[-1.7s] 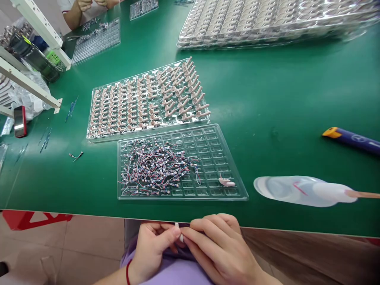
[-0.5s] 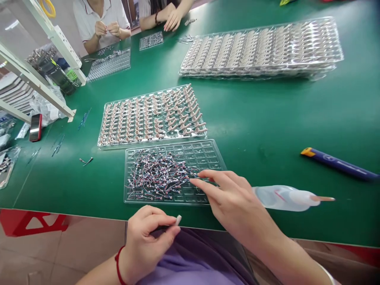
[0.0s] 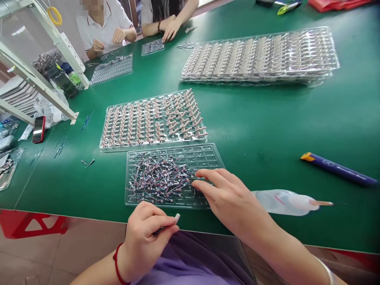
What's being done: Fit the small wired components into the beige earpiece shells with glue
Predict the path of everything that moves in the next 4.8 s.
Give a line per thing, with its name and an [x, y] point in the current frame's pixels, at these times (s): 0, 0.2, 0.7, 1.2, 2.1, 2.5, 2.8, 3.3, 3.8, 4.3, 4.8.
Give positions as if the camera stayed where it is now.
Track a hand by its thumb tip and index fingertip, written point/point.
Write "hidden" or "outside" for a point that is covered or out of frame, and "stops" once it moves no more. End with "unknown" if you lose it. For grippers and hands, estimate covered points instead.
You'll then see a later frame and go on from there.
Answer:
beige earpiece shell: [176, 219] [174, 187] [173, 135] hidden hidden hidden hidden hidden hidden hidden hidden
small wired component: hidden [192, 179] [203, 209] [203, 209] [199, 209] [198, 208] [197, 207] [199, 210] [201, 209] stops
pair of beige earpiece shells: hidden hidden hidden hidden hidden hidden hidden [142, 142] [122, 164] stops
left hand: [175, 226]/[179, 224] [166, 193]/[176, 192] [170, 136]/[175, 137] [156, 135]/[156, 135] [157, 132]/[157, 132] [154, 132]/[156, 133] [154, 128]/[156, 132] [139, 143]/[142, 145] [139, 140]/[142, 145] [149, 124]/[150, 125] [150, 117]/[154, 119]
right hand: [203, 184]/[194, 188] [207, 192]/[195, 193] [216, 208]/[208, 210] [218, 207]/[208, 207] [214, 207]/[204, 209] [213, 206]/[204, 208] [210, 206]/[202, 208] [212, 208]/[205, 208] [214, 207]/[206, 208] stops

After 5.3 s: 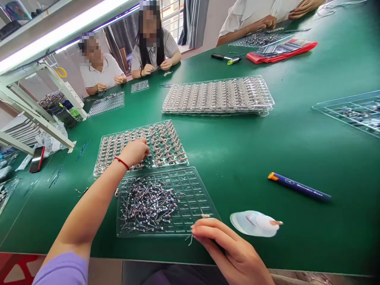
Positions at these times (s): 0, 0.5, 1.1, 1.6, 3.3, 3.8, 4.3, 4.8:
small wired component: [190, 238] [191, 241] [183, 255] [188, 266] hidden hidden [187, 273] [189, 275]
beige earpiece shell: hidden [114, 202] [164, 259] [184, 263] [174, 271] [174, 271] [179, 276] [184, 279]
left hand: [145, 154]/[147, 157] [113, 202]/[117, 207] [164, 266]/[165, 264] [188, 278]/[187, 268] [183, 284]/[173, 272] outside/[173, 276] outside/[179, 280] outside/[186, 281]
right hand: [202, 235]/[194, 237] [202, 242]/[195, 239] [196, 260]/[191, 261] [195, 274]/[193, 273] unknown

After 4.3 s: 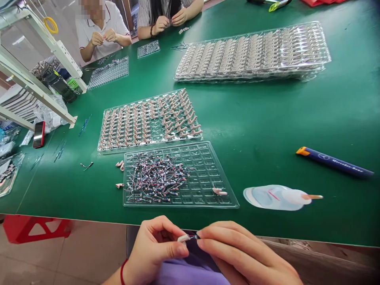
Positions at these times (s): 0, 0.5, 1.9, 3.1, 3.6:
translucent glue bottle: [278, 198] [278, 198] [278, 198] [263, 222] [222, 248]
beige earpiece shell: [183, 238] [188, 241] [191, 243] [173, 217] [173, 216]
left hand: [191, 255]/[183, 242] [193, 247]/[189, 242] [194, 251]/[190, 246] [167, 221]/[174, 217] [168, 220]/[174, 216]
right hand: [216, 245]/[198, 246] [212, 241]/[197, 234] [200, 243]/[192, 246] [250, 233]/[255, 203] [222, 255]/[213, 232]

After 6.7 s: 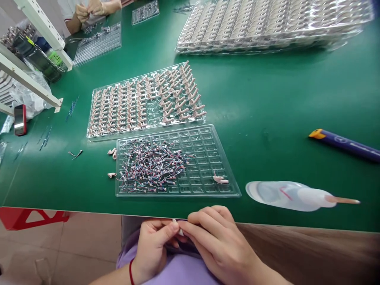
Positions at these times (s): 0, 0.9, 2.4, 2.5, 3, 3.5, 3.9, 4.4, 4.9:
beige earpiece shell: [178, 227] [188, 222] hidden hidden hidden hidden hidden hidden hidden
beige earpiece shell: [112, 175] [112, 175] [112, 175] [112, 178] [117, 189] [148, 195] [152, 175] [168, 196] [172, 208]
small wired component: hidden hidden hidden hidden [164, 182] [164, 184] [167, 186] [175, 211] [177, 219]
left hand: [180, 223]/[182, 231] [189, 232]/[186, 231] [107, 173]/[109, 173] [108, 180]/[111, 178] [114, 196]/[116, 192] [151, 209]/[154, 204] [155, 185]/[159, 180] [181, 223]/[176, 204] [180, 228]/[179, 220]
right hand: [191, 226]/[183, 234] [203, 224]/[193, 228] [207, 211]/[201, 207] [205, 201]/[197, 197] [169, 182]/[165, 186] [172, 186]/[167, 190] [178, 190]/[173, 192] [186, 210]/[183, 209] [182, 224]/[181, 219]

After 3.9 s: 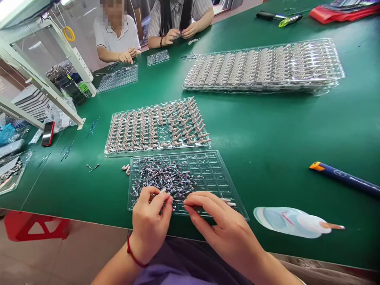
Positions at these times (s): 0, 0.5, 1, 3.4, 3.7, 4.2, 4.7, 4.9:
beige earpiece shell: [164, 192] [180, 212] [184, 223] [186, 243] [189, 243] [195, 248] [195, 250] [195, 257]
small wired component: [180, 201] [188, 224] [190, 232] hidden [200, 244] [202, 246] stops
left hand: [167, 200]/[171, 196] [193, 238]/[189, 218] [193, 241]/[191, 234] [194, 254]/[186, 244] [195, 246]/[194, 242] [198, 246]/[194, 248] [198, 245]/[194, 251] [199, 246]/[194, 254]
right hand: [190, 206]/[186, 207] [198, 224]/[195, 225] [194, 236]/[193, 235] unknown

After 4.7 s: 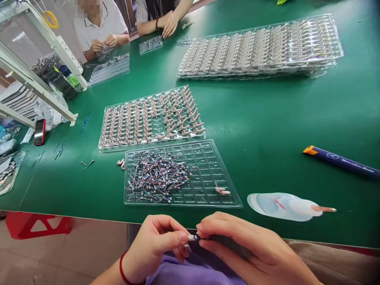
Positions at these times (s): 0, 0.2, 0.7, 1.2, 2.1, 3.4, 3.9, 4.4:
translucent glue bottle: [285, 207] [285, 207] [285, 207] [285, 207] [285, 207] [285, 207] [285, 207] [232, 243]
beige earpiece shell: [189, 240] [189, 247] [189, 245] [190, 247] [193, 254] [198, 248] [175, 223] [174, 217]
small wired component: [197, 237] [197, 237] [198, 238] [196, 237] [200, 248] hidden hidden hidden
left hand: [192, 236]/[189, 241] [193, 237]/[189, 244] [193, 236]/[188, 243] [196, 236]/[190, 243] [198, 245]/[193, 251] [201, 254]/[198, 253] [171, 226]/[176, 224] [168, 221]/[174, 217]
right hand: [206, 239]/[199, 239] [204, 240]/[197, 239] [202, 237]/[198, 236] [198, 242]/[199, 241] [206, 250]/[203, 249] [205, 245]/[197, 248] unknown

